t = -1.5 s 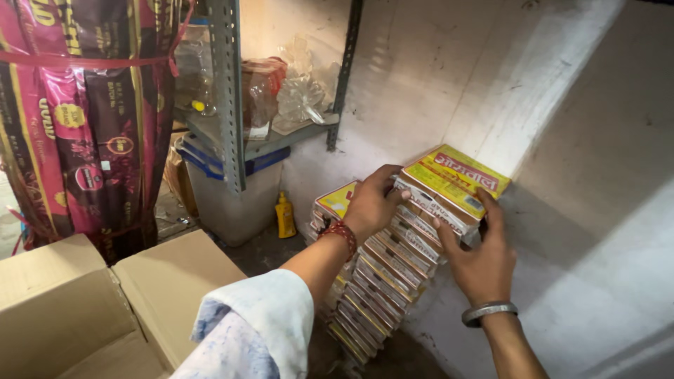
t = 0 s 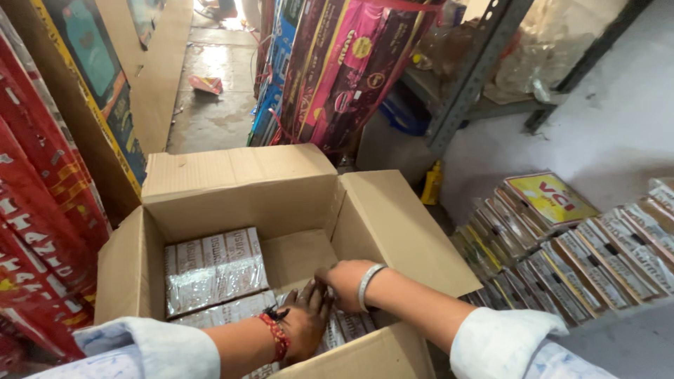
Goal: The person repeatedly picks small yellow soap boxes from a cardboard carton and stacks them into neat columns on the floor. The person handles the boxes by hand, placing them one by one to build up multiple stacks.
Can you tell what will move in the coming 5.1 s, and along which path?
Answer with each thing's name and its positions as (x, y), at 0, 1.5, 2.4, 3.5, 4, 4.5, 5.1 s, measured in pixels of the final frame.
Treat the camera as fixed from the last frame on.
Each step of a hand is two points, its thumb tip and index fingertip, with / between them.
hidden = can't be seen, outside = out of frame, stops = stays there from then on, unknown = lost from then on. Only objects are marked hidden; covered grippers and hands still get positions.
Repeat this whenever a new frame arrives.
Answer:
yellow Oswal soap pack: (339, 324) (450, 226) outside outside outside outside outside
left hand: (329, 313)/(334, 285) (415, 220)/(398, 190) outside outside outside outside (483, 178)/(474, 172)
right hand: (336, 302)/(323, 281) (466, 215)/(445, 218) outside outside outside outside (499, 195)/(498, 189)

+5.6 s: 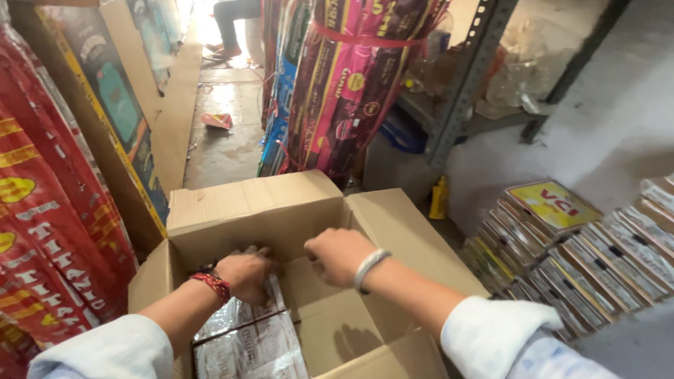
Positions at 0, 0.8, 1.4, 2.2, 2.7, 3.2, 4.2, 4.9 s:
yellow Oswal soap pack: (244, 302) (244, 300) (250, 291) (369, 178) outside outside outside outside
left hand: (266, 308)/(287, 271) (255, 321)/(276, 267) (258, 319)/(280, 240) (334, 146)/(367, 155) outside/(668, 141) outside outside outside
right hand: (317, 268)/(320, 260) (334, 315)/(331, 298) (332, 292)/(328, 272) (415, 164)/(389, 190) outside outside outside outside

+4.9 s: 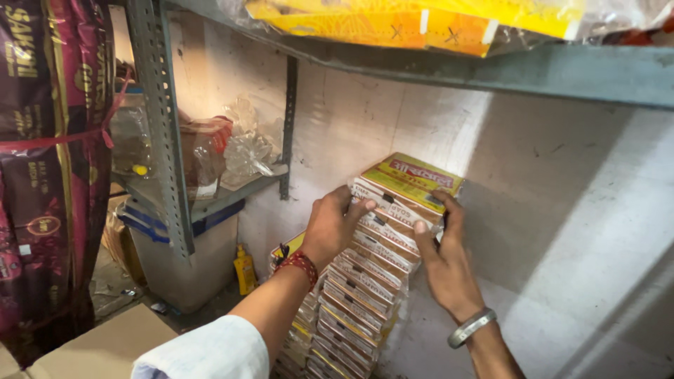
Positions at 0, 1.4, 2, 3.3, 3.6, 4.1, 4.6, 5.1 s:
yellow Oswal soap pack: outside outside outside outside outside outside (218, 289) (422, 176)
left hand: (372, 202)/(364, 200) (336, 236)/(310, 206) outside outside outside outside (187, 320)/(195, 266) (390, 182)/(362, 152)
right hand: (419, 222)/(440, 193) (361, 263)/(399, 233) outside outside outside outside (291, 254)/(275, 266) (465, 157)/(462, 187)

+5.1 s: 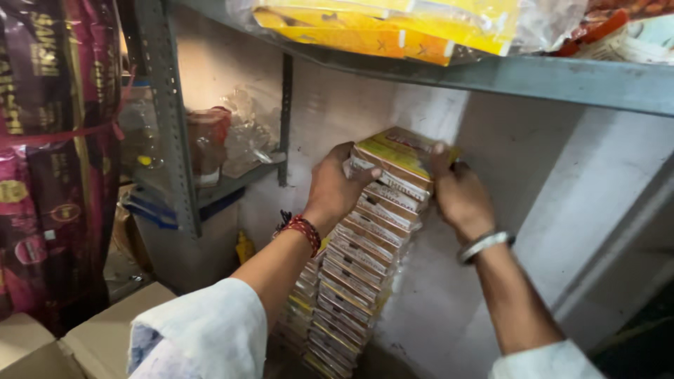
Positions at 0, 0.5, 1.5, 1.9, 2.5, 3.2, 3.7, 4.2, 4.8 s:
left hand: (377, 166)/(352, 139) (377, 164)/(369, 150) (372, 160)/(370, 158) (375, 163)/(372, 150) (375, 165)/(364, 147) (216, 246)/(202, 225) outside outside outside
right hand: (444, 142)/(443, 170) (419, 179)/(449, 151) (419, 176)/(443, 151) (420, 180)/(445, 156) (415, 180)/(443, 156) (246, 250)/(253, 203) outside outside outside

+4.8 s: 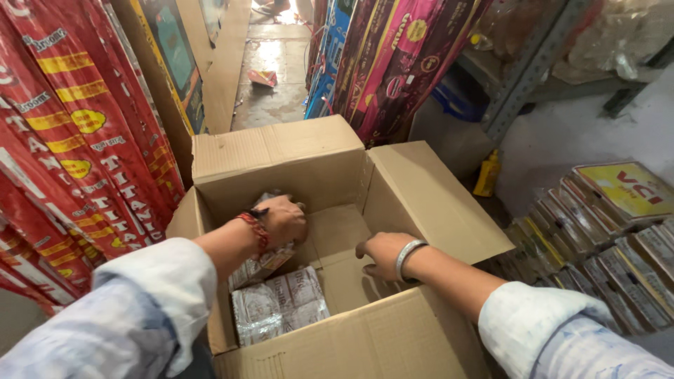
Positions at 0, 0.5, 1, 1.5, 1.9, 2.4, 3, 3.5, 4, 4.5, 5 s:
yellow Oswal soap pack: (265, 244) (375, 217) (375, 167) (634, 205) outside outside outside stops
left hand: (296, 239)/(297, 241) (341, 185)/(357, 172) (297, 125)/(326, 92) (532, 187)/(535, 213) (667, 373)/(644, 349) outside outside outside (607, 285)/(612, 270) outside/(612, 216) (305, 289)/(309, 283)
right hand: (366, 272)/(361, 255) (382, 156)/(352, 168) (396, 137)/(369, 141) (654, 206)/(612, 194) outside outside outside (593, 376)/outside (610, 284)/(614, 261) (471, 187)/(447, 192) (327, 281)/(322, 263)

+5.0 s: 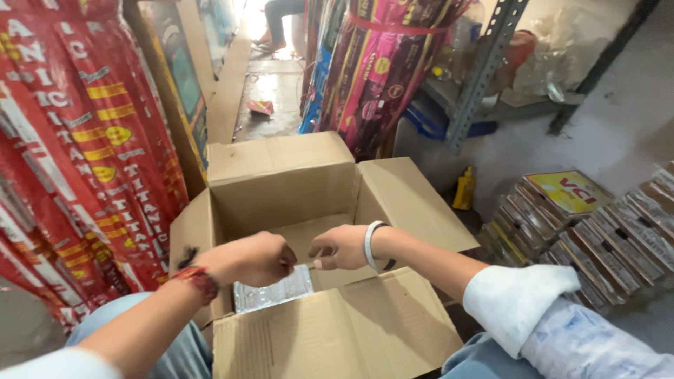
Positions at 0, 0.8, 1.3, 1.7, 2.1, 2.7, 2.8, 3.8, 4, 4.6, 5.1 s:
yellow Oswal soap pack: (274, 290) (288, 302) (305, 271) (320, 189) (338, 182) outside outside outside stops
left hand: (291, 272)/(295, 270) (303, 299)/(315, 247) (336, 275)/(306, 214) (293, 139)/(328, 142) (314, 129)/(347, 146) (586, 306)/(576, 276) (599, 338)/(601, 315) (562, 375)/(573, 368) (550, 378)/(557, 368) (555, 378)/(565, 371) (571, 370)/(573, 356)
right hand: (309, 266)/(307, 254) (319, 285)/(311, 263) (299, 224)/(311, 213) (329, 158)/(295, 200) (351, 164)/(341, 188) outside outside outside outside outside outside

